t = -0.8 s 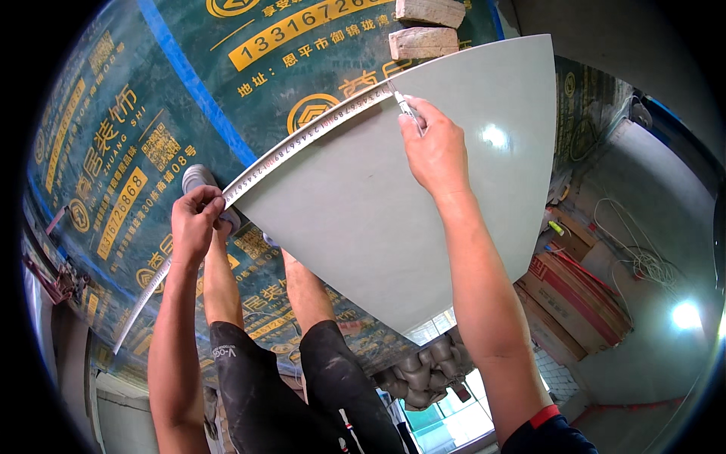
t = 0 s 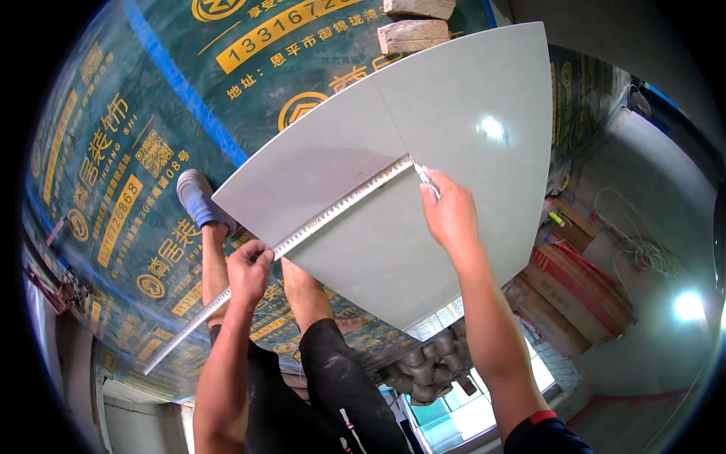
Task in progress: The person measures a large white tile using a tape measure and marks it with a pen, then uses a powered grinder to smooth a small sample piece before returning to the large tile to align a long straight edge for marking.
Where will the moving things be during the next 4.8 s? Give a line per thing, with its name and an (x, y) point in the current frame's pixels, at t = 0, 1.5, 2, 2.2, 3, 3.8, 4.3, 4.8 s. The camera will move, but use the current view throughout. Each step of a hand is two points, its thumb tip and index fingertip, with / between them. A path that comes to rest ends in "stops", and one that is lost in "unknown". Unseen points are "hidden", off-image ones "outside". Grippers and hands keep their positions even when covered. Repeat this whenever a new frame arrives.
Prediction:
white marking pen: (425, 179) (296, 332) (276, 371) (309, 328) (250, 273) (245, 244) (237, 245) (234, 245)
long white straight edge: hidden (344, 346) (402, 199) (416, 189) (408, 112) (408, 99) (422, 83) (417, 85)
right hand: (427, 185)/(427, 173) (273, 359)/(284, 314) (266, 378)/(260, 370) (303, 335)/(294, 316) (240, 262)/(284, 257) (243, 241)/(246, 239) (238, 240)/(233, 239) (230, 238)/(228, 242)

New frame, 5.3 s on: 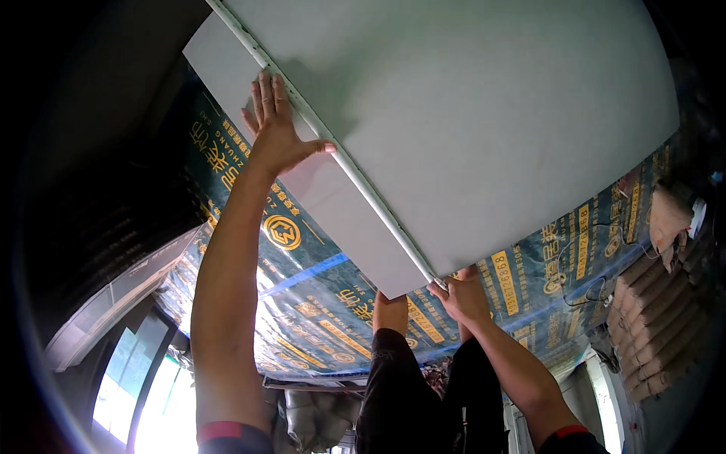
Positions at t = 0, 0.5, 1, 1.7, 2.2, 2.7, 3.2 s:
white marking pen: (441, 284) (471, 295) (331, 32) (242, 7) (240, 27) (325, 125) (389, 201)
long white straight edge: (332, 148) (325, 134) (314, 107) (309, 98) (306, 92) (321, 114) (335, 132)
left hand: (334, 153)/(275, 76) (336, 152)/(279, 79) (349, 155)/(291, 81) unknown
right hand: (433, 288)/(442, 278) (460, 304)/(469, 281) (344, 51)/(343, 35) (243, 14)/(246, 6) (246, 34)/(256, 34) (335, 140)/(343, 138) (400, 225)/(397, 202)

